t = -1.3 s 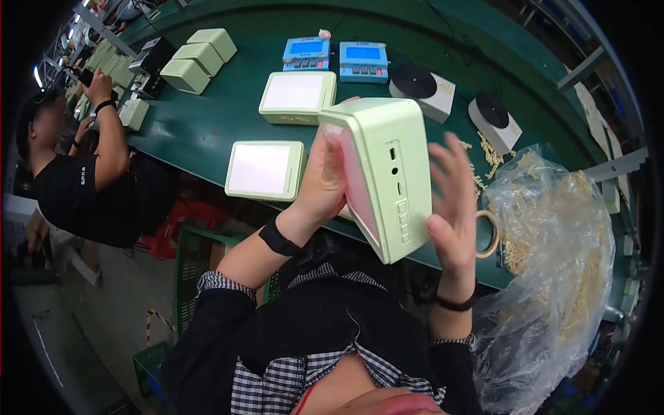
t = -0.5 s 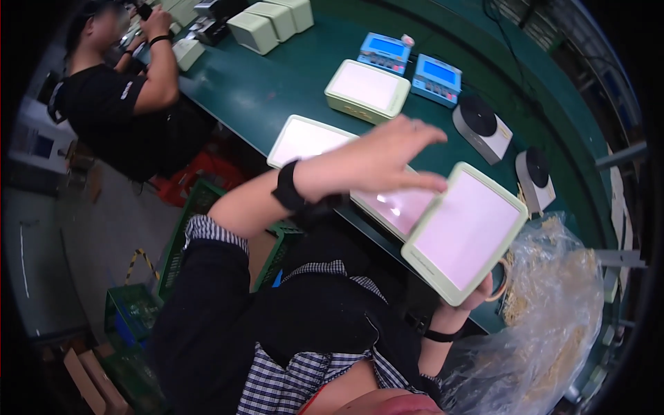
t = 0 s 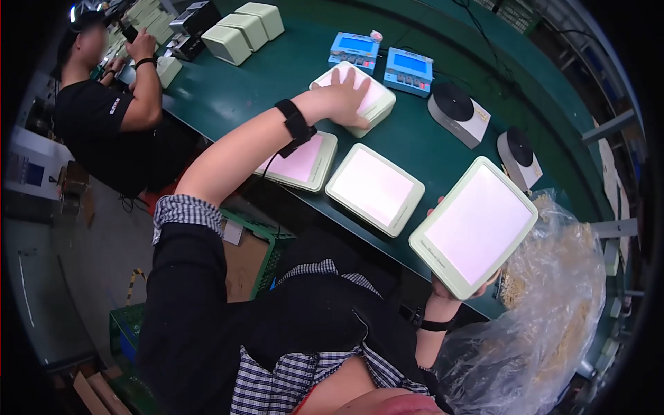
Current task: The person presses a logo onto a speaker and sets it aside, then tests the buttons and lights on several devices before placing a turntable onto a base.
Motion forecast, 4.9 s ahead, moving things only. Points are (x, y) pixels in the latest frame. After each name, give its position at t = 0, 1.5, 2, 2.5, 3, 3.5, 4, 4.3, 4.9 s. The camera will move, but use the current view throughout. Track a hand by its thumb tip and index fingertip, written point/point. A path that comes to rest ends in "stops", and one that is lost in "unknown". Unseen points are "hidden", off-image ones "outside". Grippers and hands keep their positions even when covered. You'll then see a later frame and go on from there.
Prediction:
pale green speaker with light panel: (474, 227) (475, 236) (474, 238) (475, 239) (475, 240) (476, 241) (475, 241) (479, 240) (470, 269)
pale green speaker with light panel: (355, 98) (367, 111) (367, 111) (366, 111) (367, 111) (365, 110) (368, 107) (396, 114) (438, 241)
left hand: (361, 127)/(361, 80) (355, 133)/(383, 80) (357, 133)/(380, 78) (345, 134)/(378, 82) (344, 133)/(378, 83) (355, 132)/(376, 79) (363, 122)/(377, 72) (390, 121)/(385, 66) (433, 247)/(430, 199)
right hand: (477, 281)/(465, 246) (497, 265)/(483, 230) (494, 269)/(482, 233) unknown

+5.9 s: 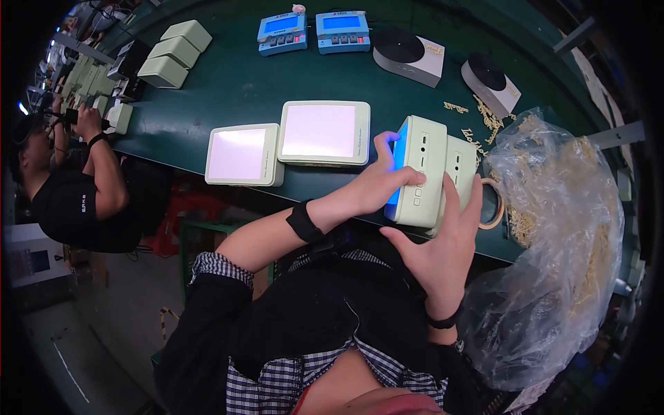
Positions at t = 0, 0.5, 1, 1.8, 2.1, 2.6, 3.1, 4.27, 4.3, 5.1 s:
pale green speaker with light panel: (460, 178) (460, 176) (462, 171) (450, 218) (532, 125) (555, 74) (535, 70) (544, 78) stops
pale green speaker with light panel: (417, 172) (419, 174) (413, 179) (477, 202) (568, 112) (549, 56) (522, 48) (531, 59) stops
pale green speaker with light panel: (244, 155) (244, 155) (244, 155) (264, 109) (264, 119) stops
pale green speaker with grille: (162, 72) (162, 72) (162, 72) (162, 72) (162, 72) (162, 72) (159, 87) (373, 163) (372, 163) (357, 163)
pale green speaker with grille: hidden (148, 83) (148, 83) (148, 83) (148, 83) (148, 83) (151, 106) (382, 207) (380, 206) (364, 207)
gold script logo: (455, 108) (455, 108) (455, 108) (455, 108) (455, 108) (455, 108) (455, 108) (459, 114) (455, 110) (349, 160)
left hand: (419, 174)/(394, 138) (423, 178)/(397, 140) (316, 179)/(298, 128) (288, 164)/(284, 120) (242, 157)/(231, 120) (167, 62)/(136, 87) (144, 104)/(136, 98) (366, 219)/(401, 170) (361, 217)/(387, 164) (322, 153)/(327, 128)
right hand: (402, 225)/(453, 175) (403, 215)/(451, 174) (414, 221)/(449, 166) (514, 219)/(499, 181) (591, 153)/(569, 131) (552, 51)/(569, 60) (522, 51)/(536, 38) (467, 118)/(459, 111) (466, 116)/(458, 108) (385, 172)/(360, 156)

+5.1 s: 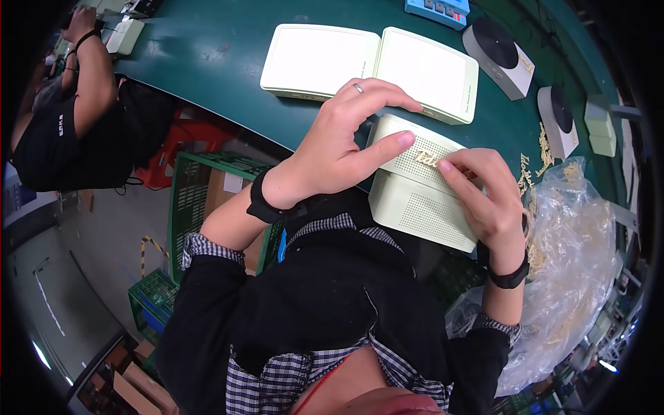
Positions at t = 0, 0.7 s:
left hand: (401, 138)/(413, 107) (422, 152)/(428, 126)

